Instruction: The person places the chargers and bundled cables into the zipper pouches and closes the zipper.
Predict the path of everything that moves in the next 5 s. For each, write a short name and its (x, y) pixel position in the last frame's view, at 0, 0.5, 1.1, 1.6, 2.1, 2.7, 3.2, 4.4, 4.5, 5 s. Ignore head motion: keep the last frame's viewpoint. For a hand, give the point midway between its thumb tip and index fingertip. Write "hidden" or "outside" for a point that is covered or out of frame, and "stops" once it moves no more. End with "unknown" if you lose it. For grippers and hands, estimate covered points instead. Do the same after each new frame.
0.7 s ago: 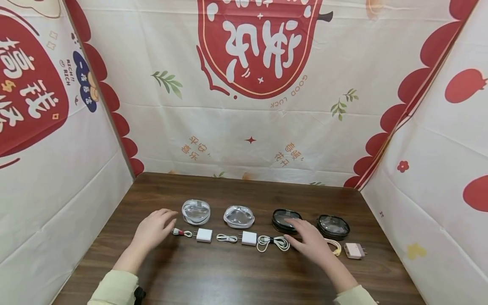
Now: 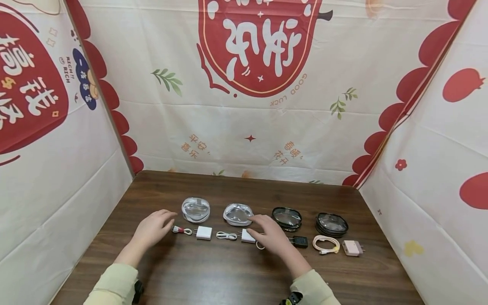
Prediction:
left hand: (183, 218) (183, 214) (186, 208) (188, 205) (190, 208) (191, 211) (193, 210) (191, 202) stops
right hand: (254, 225) (234, 223) (217, 224) (214, 221) (212, 219) (212, 221) (214, 221) (207, 226) (207, 225) (203, 227)

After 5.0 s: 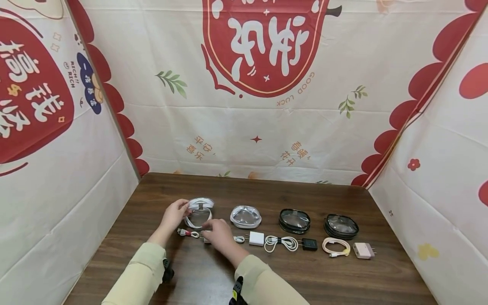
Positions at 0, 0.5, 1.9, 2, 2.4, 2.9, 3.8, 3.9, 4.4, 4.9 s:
short white cable with red tie: (189, 233) (189, 234) (199, 224) (201, 223) (204, 215) stops
right hand: (210, 230) (206, 235) (216, 225) (218, 223) (222, 216) (220, 216) (220, 216) (220, 216) (219, 215) (219, 223)

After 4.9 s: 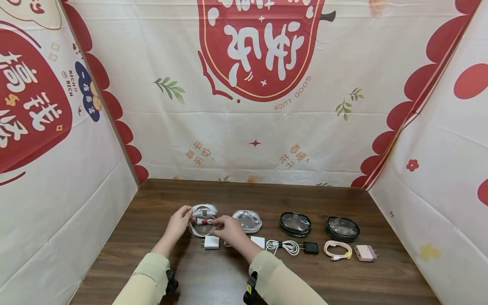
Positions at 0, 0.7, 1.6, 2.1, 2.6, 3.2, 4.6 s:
white charger block: (211, 242) (211, 242) (212, 237) (208, 229) stops
right hand: (218, 228) (222, 243) (223, 236) (219, 230) (217, 230) (217, 231) (219, 218)

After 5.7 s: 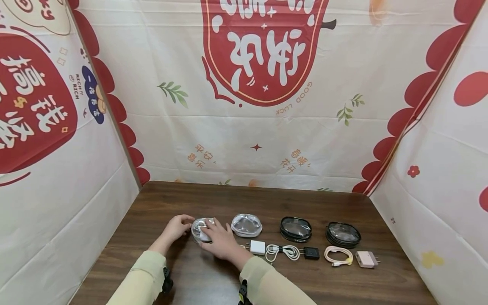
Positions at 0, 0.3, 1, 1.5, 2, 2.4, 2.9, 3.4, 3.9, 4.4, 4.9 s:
left hand: (201, 223) (203, 222) (203, 229) (203, 228) (201, 231) (198, 236) (197, 243) (197, 240) (198, 235) (197, 237) (196, 241)

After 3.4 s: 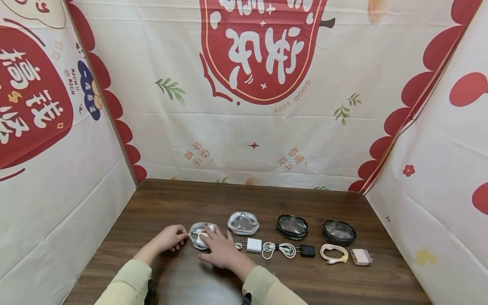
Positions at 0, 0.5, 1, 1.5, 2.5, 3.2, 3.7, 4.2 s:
left hand: (194, 237) (195, 233) (194, 235) (193, 239) (198, 246) (195, 237) (195, 235) (194, 239)

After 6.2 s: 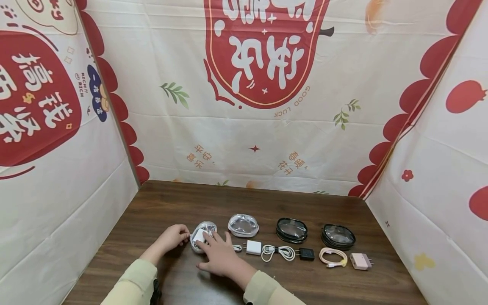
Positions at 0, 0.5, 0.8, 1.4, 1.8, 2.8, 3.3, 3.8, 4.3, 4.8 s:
left hand: (197, 237) (196, 236) (195, 236) (196, 244) (197, 249) (198, 237) (198, 238) (198, 245) (200, 247) (199, 243)

